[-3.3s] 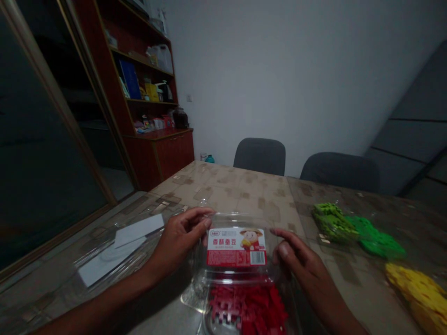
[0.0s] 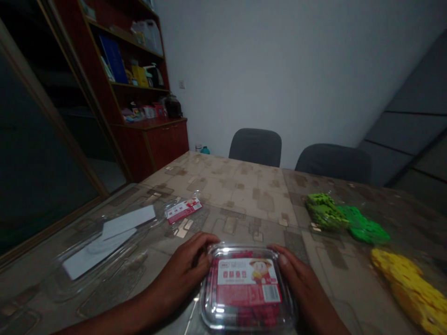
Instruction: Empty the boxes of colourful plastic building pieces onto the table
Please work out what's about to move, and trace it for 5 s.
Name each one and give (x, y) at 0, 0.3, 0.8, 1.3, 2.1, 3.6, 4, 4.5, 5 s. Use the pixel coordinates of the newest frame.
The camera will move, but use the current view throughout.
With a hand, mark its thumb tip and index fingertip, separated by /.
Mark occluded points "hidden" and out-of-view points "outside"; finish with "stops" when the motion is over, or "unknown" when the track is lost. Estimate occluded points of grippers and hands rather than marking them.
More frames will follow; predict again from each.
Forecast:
clear lid with red broad-bean label: (247, 282) (236, 275) (183, 192) (190, 193) stops
clear box of red building pieces: (246, 294) (243, 295) (241, 280) (243, 281) (245, 285) (246, 287) (246, 288) (247, 289) (247, 292)
clear lid with red spicy-snack label: (183, 209) (183, 209) (183, 209) (184, 208) (236, 259) (247, 278) (246, 279) (247, 278) (246, 283)
left hand: (218, 253)/(220, 250) (209, 238)/(213, 237) (170, 192)/(169, 185) (172, 229)/(177, 228) (206, 284)/(217, 290) (220, 263)/(217, 252) (218, 267)/(217, 254) (221, 250)/(216, 251) (221, 254)/(213, 256)
right hand: (279, 253)/(265, 247) (279, 252)/(263, 248) (275, 255)/(266, 248) (279, 255)/(270, 246) (292, 246)/(277, 244) (276, 251)/(266, 248) (274, 251)/(265, 248) (274, 252)/(267, 250) (274, 244)/(267, 257)

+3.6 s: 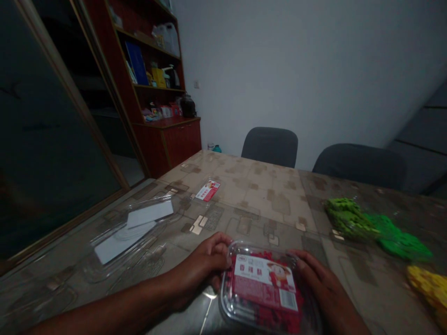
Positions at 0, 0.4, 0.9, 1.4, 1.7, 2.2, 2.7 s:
clear box of red building pieces: (264, 291) (264, 292) (265, 294) (266, 296) (266, 298) stops
clear lid with red spicy-snack label: (265, 282) (265, 283) (266, 283) (265, 288) (266, 289) stops
left hand: (237, 263)/(233, 252) (235, 267)/(233, 254) (238, 251)/(231, 250) (238, 254)/(229, 255) (237, 257)/(229, 259) (238, 253)/(231, 261) (240, 254)/(233, 259)
right hand: (296, 256)/(283, 252) (293, 257)/(282, 252) (293, 258)/(284, 254) (293, 249)/(285, 262) (289, 250)/(285, 263) (297, 261)/(285, 257) (307, 280)/(291, 267)

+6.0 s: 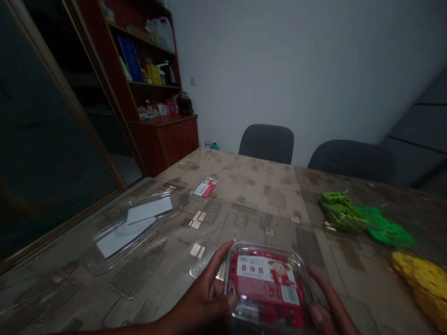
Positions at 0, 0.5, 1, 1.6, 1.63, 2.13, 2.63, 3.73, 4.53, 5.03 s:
clear box of red building pieces: (266, 288) (266, 288) (265, 281) (256, 267) (256, 266) (251, 265) (239, 249) (253, 254) (258, 258) (257, 254)
clear lid with red spicy-snack label: (267, 279) (267, 279) (266, 274) (256, 260) (256, 260) (251, 258) (240, 242) (253, 247) (257, 251) (257, 247)
left hand: (240, 296)/(227, 247) (237, 295)/(227, 248) (237, 287)/(233, 239) (249, 298)/(275, 291) (249, 300)/(275, 293) (259, 295)/(267, 287) (261, 274)/(263, 270) (234, 234)/(231, 226) (231, 253)/(218, 253) (233, 252)/(222, 251)

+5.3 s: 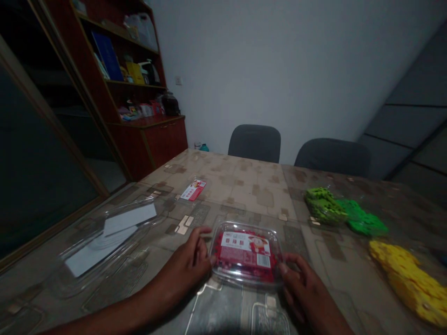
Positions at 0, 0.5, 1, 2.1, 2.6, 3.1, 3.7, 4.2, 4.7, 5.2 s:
clear box of red building pieces: (244, 255) (246, 257) (248, 264) (351, 324) outside outside outside hidden hidden hidden
clear lid with red spicy-snack label: (245, 249) (246, 251) (248, 256) (352, 318) outside outside outside hidden hidden hidden
clear box of yellow building pieces: (411, 281) (411, 281) (411, 281) (411, 281) (411, 281) (411, 281) (408, 280) (341, 277) (269, 274) (226, 265)
clear lid with maroon peanut label: (130, 219) (130, 219) (130, 219) (130, 219) (130, 219) (130, 219) (130, 219) (130, 219) (130, 219) (117, 218)
left hand: (218, 254)/(212, 236) (239, 303)/(247, 239) (227, 301)/(240, 236) (321, 309)/(332, 286) outside outside outside (267, 301)/(283, 311) (166, 233)/(178, 219) (162, 226)/(169, 212)
right hand: (280, 259)/(278, 264) (277, 258)/(273, 259) (268, 279)/(267, 236) outside/(341, 287) unknown

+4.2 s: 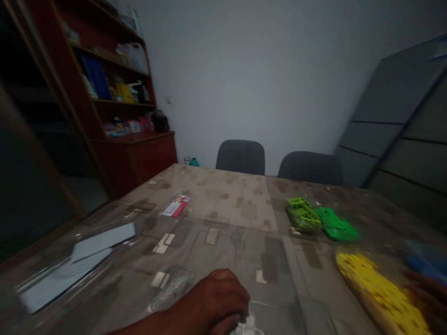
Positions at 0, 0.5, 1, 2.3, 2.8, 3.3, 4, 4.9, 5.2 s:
clear box of yellow building pieces: (316, 285) (248, 288) (206, 283) (215, 292) (218, 293) (220, 296) (224, 291) stops
clear lid with maroon peanut label: (104, 241) (104, 241) (96, 240) (99, 242) (99, 246) (101, 244) (175, 244) (141, 249) (168, 273)
left hand: (240, 316)/(255, 325) (143, 253)/(156, 237) (139, 246)/(148, 231) (141, 245)/(151, 227) (143, 240)/(155, 229) (127, 232)/(144, 216) (143, 213)/(144, 205) (142, 200)/(142, 189) (191, 217)/(194, 198)

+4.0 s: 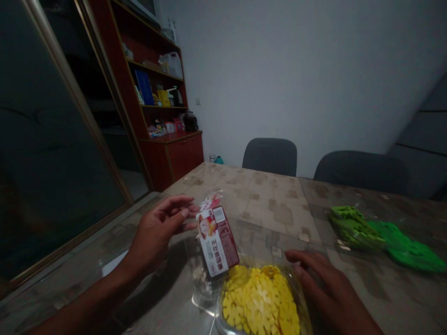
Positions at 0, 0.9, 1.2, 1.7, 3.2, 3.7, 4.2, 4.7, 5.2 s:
clear lid with maroon peanut label: (217, 242) (187, 241) (214, 271) (237, 279) (247, 271) (244, 269) (245, 271) (254, 290) (260, 290)
left hand: (191, 208)/(189, 200) (189, 196)/(187, 185) (234, 217)/(233, 198) (254, 240)/(256, 214) (221, 243)/(225, 243) (220, 244)/(225, 240) (214, 227)/(221, 221) (230, 251)/(237, 251) (235, 249)/(236, 253)

